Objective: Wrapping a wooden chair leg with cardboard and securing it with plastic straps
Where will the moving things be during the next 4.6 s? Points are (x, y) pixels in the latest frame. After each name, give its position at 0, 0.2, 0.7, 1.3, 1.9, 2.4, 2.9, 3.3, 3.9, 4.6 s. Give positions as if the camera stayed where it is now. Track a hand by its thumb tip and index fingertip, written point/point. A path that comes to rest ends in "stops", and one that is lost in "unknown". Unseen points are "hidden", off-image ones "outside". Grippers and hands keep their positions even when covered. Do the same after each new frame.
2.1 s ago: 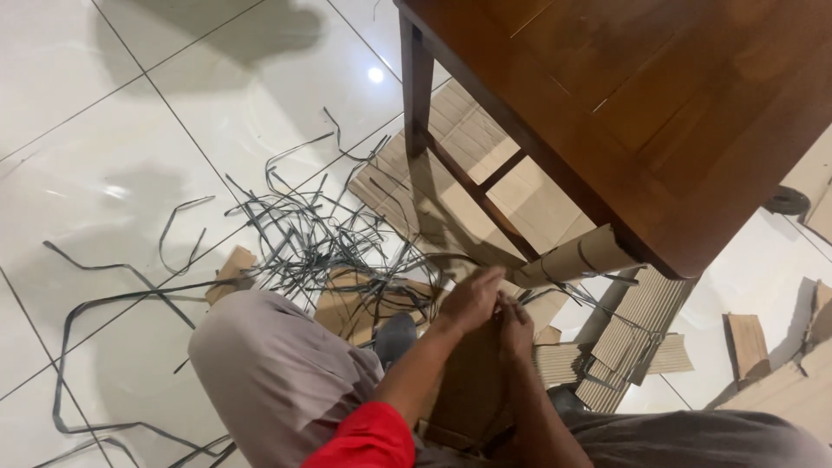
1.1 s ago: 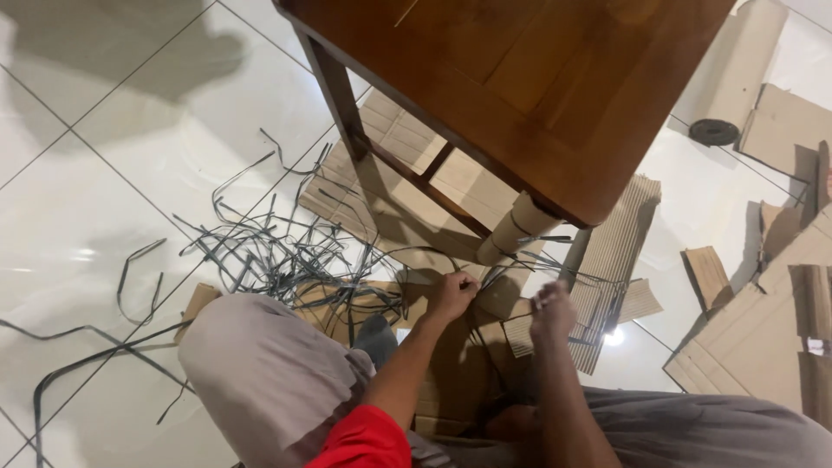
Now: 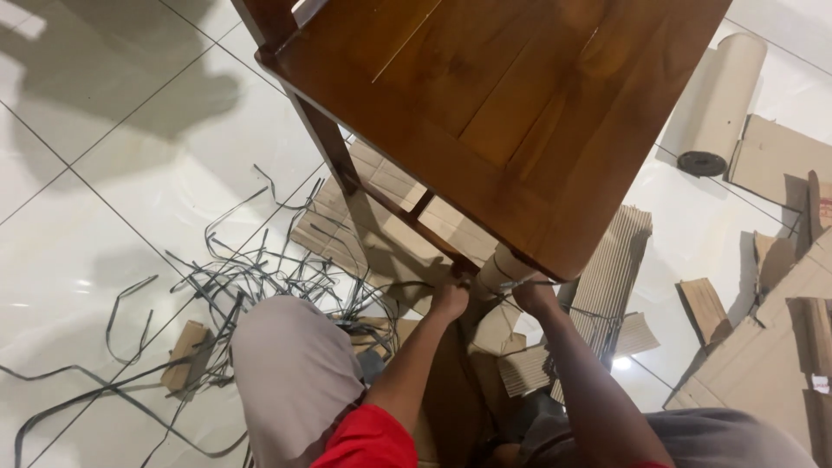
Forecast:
black plastic strap: (476, 296) (481, 305) (477, 300) (478, 298) (481, 286) (491, 292) (489, 300) (493, 301) (485, 294) (479, 295)
left hand: (467, 274)/(467, 287) (484, 279)/(483, 289) (470, 260)/(476, 265) (485, 269)/(491, 259) (461, 275)/(460, 278) (484, 290)/(479, 292) (496, 299)/(489, 301) (488, 303)/(486, 301) (475, 307)/(482, 302) (473, 301)/(476, 298)
right hand: (559, 258)/(554, 269) (557, 258)/(552, 267) (595, 293)/(590, 300) (540, 264)/(536, 269) (514, 276)/(513, 279) (507, 297)/(507, 300) (484, 324)/(485, 319) (500, 310)/(499, 307) (492, 301)/(493, 299) (489, 307)/(483, 302)

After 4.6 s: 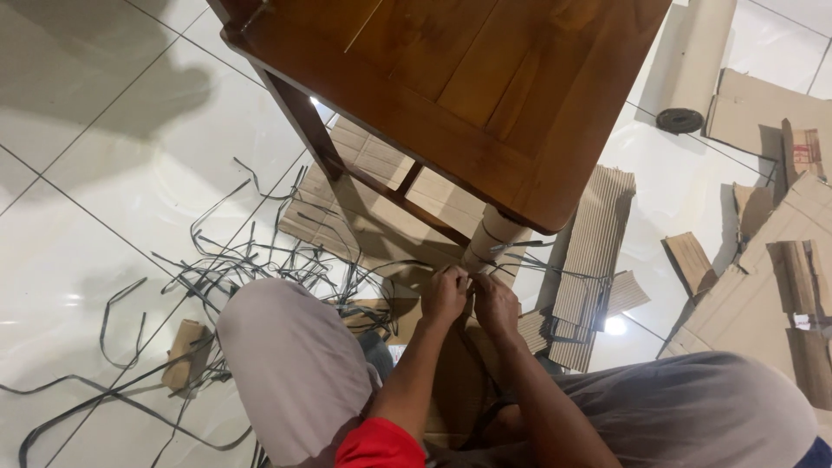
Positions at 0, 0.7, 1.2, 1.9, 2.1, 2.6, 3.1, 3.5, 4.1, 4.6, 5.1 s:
left hand: (462, 280)/(465, 277) (457, 262)/(463, 267) (462, 267)/(470, 274) (465, 286)/(475, 273) (460, 292)/(470, 277) (459, 273)/(458, 276) (465, 280)/(470, 281) (467, 284)/(477, 285) (463, 278)/(473, 277) (474, 282)/(482, 282) (474, 276)/(475, 283)
right hand: (478, 285)/(472, 280) (476, 281)/(475, 283) (476, 276)/(474, 281) (478, 284)/(476, 280) (479, 285)/(477, 281) (491, 281)/(491, 279) (492, 277)/(489, 276) (491, 277)/(482, 278) (490, 272)/(486, 269) (488, 276)/(482, 270) (485, 284)/(480, 277)

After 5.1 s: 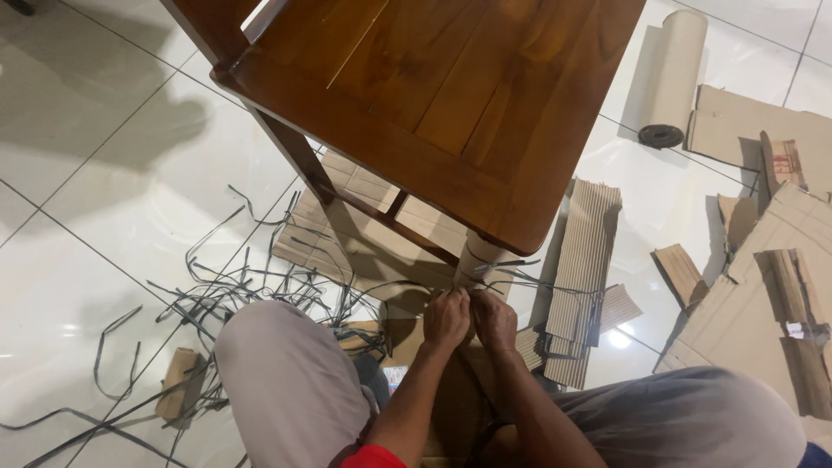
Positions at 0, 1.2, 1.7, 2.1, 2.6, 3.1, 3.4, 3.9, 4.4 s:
right hand: (475, 302)/(470, 296) (473, 301)/(469, 298) (473, 293)/(476, 291) (471, 294)/(476, 290) (474, 297)/(469, 295) (471, 295)/(471, 292) (471, 293)/(471, 292) (469, 292)/(471, 292) (487, 288)/(491, 283)

